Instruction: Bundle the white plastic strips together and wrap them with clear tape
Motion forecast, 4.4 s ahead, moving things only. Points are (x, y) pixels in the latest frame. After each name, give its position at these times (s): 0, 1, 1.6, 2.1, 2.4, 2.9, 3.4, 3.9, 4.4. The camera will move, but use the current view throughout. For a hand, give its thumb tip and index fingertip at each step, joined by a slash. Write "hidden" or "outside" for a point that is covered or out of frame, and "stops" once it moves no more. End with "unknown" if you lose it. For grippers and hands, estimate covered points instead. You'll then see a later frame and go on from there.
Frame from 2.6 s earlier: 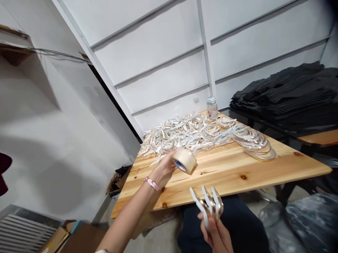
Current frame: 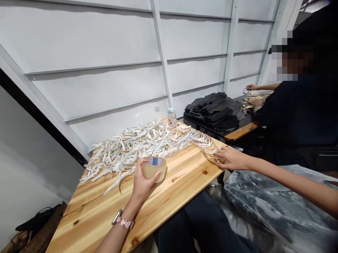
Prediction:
bundle of curved white plastic strips: (213, 153) (208, 146) hidden hidden hidden hidden hidden hidden hidden
left hand: (158, 171)/(147, 161) (159, 173)/(149, 162) (161, 175)/(151, 163) (164, 181)/(154, 164) (162, 180)/(153, 164) (162, 183)/(153, 164) (164, 188)/(153, 166) (163, 185)/(152, 164) (162, 186)/(152, 164)
right hand: (217, 164)/(218, 162) (209, 139)/(203, 141) (188, 150)/(186, 148) (170, 156)/(167, 160) (172, 156)/(169, 160) (174, 154)/(171, 157) (173, 154)/(171, 158) (174, 154)/(171, 158) (176, 153)/(173, 156)

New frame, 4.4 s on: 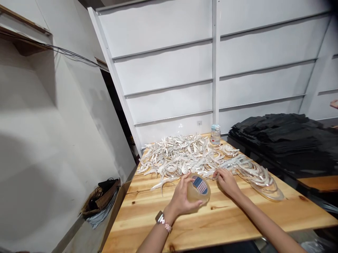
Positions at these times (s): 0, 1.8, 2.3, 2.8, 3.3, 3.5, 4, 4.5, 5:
roll of clear tape: (198, 190) (189, 167) stops
bunch of wavy white plastic strips: hidden hidden (175, 144) (179, 132) (192, 128) (191, 128) (192, 132) (193, 132) (205, 128)
left hand: (202, 206)/(195, 180) (178, 148)/(173, 148) (174, 145)/(173, 148) (179, 134)/(179, 138) (184, 145)/(189, 131) (186, 144)/(190, 130) (190, 142)/(191, 136) (188, 141)/(187, 132) (181, 144)/(184, 143)

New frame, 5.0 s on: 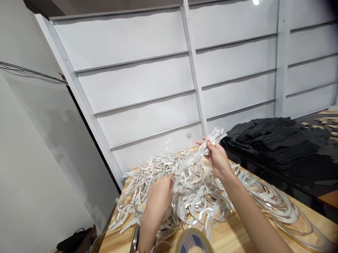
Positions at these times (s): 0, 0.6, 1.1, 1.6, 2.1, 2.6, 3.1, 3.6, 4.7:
bunch of wavy white plastic strips: (202, 150) (181, 171) (178, 173) (178, 176) (178, 168) (182, 170) (181, 168) (181, 173) (181, 182)
left hand: (172, 179)/(176, 174) (187, 175)/(188, 187) (181, 168)/(183, 172) (179, 168)/(179, 171) (179, 168)/(177, 169) (183, 171)/(181, 166) (177, 166)/(181, 166) (177, 169)/(176, 176) (172, 175)/(172, 185)
right hand: (205, 139)/(202, 139) (174, 164)/(175, 166) (176, 164)/(182, 166) (177, 162)/(177, 165) (193, 146)/(187, 146) (189, 148)/(182, 144) (188, 148)/(183, 144) (201, 143)/(182, 149) (182, 153)/(173, 156)

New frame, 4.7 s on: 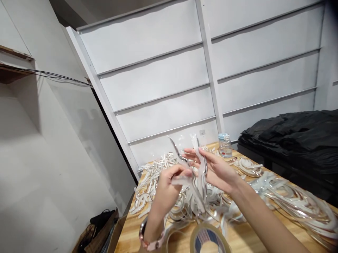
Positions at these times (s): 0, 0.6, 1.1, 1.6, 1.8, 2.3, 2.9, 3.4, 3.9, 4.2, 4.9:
bunch of wavy white plastic strips: (195, 176) (196, 173) (212, 151) (201, 162) (200, 166) (200, 174) (195, 169) (192, 165) (189, 165) (189, 171) (190, 170)
left hand: (186, 168)/(187, 179) (191, 173)/(194, 180) (191, 168)/(184, 166) (208, 171)/(203, 177) (204, 169)/(204, 179) (202, 169)/(209, 186) (200, 176)/(200, 196) (194, 172)/(190, 172) (194, 175)/(189, 177) (195, 175)/(190, 173) (198, 175)/(195, 176)
right hand: (197, 148)/(187, 151) (191, 158)/(182, 160) (208, 144)/(202, 143) (194, 152)/(188, 152) (194, 154)/(186, 155) (197, 155)/(186, 161) (196, 162)/(180, 164) (198, 152)/(185, 151) (193, 163)/(179, 156) (194, 166)/(176, 164) (194, 164)/(180, 164)

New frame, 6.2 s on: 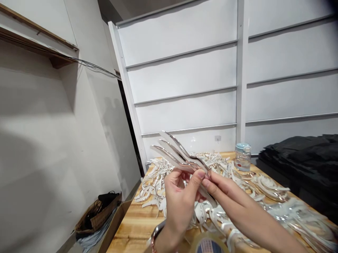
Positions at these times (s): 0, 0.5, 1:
right hand: (202, 180)/(189, 175) (203, 181)/(203, 200) (204, 184)/(204, 204)

